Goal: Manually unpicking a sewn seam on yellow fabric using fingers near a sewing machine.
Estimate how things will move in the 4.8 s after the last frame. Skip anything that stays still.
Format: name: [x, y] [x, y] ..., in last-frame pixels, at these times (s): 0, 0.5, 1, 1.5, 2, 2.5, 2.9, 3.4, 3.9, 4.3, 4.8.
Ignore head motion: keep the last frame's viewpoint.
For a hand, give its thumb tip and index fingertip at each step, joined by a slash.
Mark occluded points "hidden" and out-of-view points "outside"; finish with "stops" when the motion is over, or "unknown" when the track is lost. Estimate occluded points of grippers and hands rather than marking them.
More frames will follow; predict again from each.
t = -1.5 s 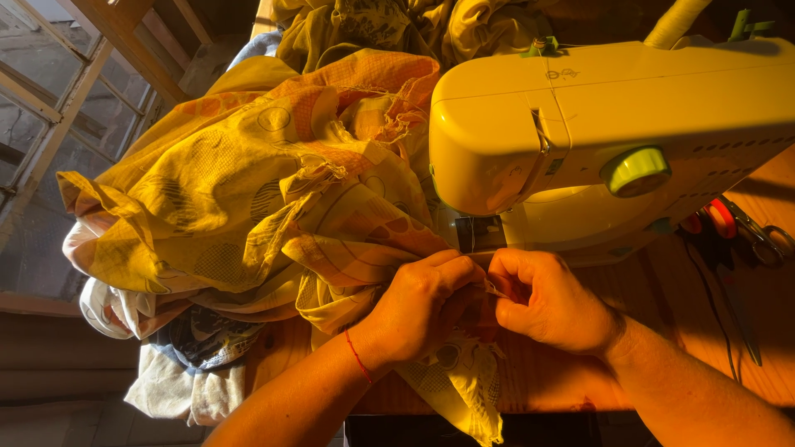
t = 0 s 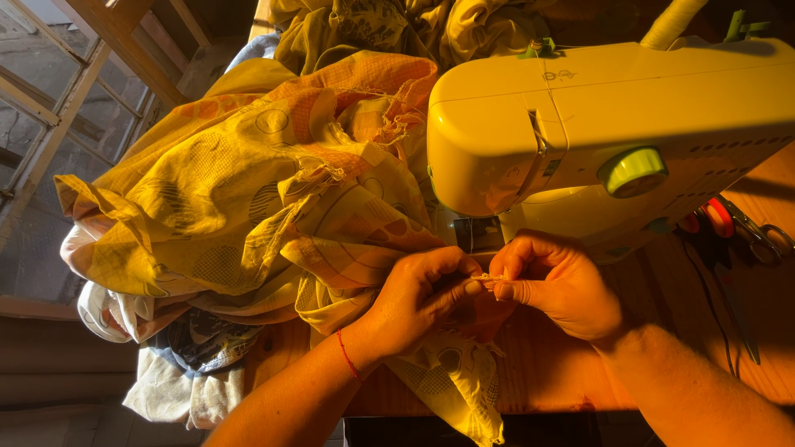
left hand: [476, 280]/[480, 282] [497, 297]/[489, 291] [490, 295]/[481, 296] [483, 275]/[473, 281] [483, 277]/[482, 275] [488, 276]/[486, 288] [482, 274]/[479, 286] [489, 276]/[484, 288] [485, 270]/[481, 282] [480, 269]/[478, 279] [490, 298]/[483, 269]
right hand: [487, 286]/[506, 282] [502, 270]/[503, 250] [497, 274]/[500, 262] [489, 267]/[483, 281] [492, 269]/[491, 295] [498, 276]/[493, 273] [494, 278]/[485, 279] [500, 262]/[497, 282] [500, 277]/[493, 272] [493, 268]/[488, 284] [502, 279]/[504, 284]

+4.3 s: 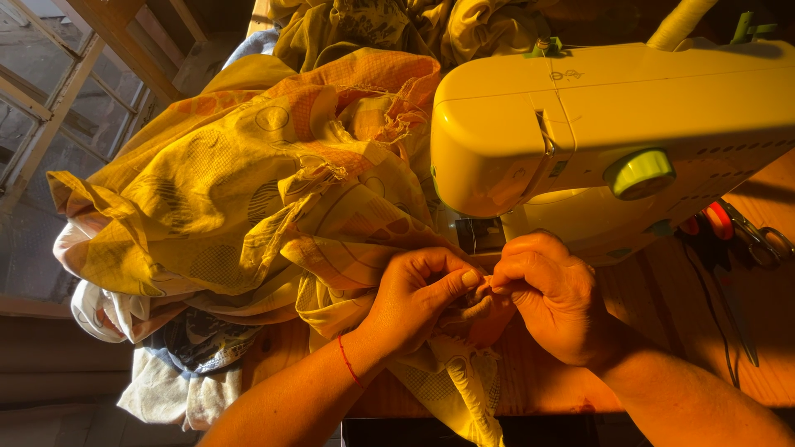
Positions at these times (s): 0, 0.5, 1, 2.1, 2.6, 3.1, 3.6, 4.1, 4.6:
left hand: [482, 269]/[479, 279] [492, 299]/[485, 270] [482, 297]/[474, 289] [497, 321]/[490, 306] [458, 272]/[460, 275] [478, 283]/[478, 235] [449, 253]/[446, 262] [439, 244]/[435, 266] [447, 251]/[448, 259]
right hand: [495, 269]/[491, 284] [506, 280]/[506, 285] [494, 285]/[500, 295] [509, 294]/[513, 302] [530, 255]/[533, 261] [479, 279]/[472, 256] [500, 285]/[484, 262] [492, 276]/[494, 293] [498, 277]/[486, 274]

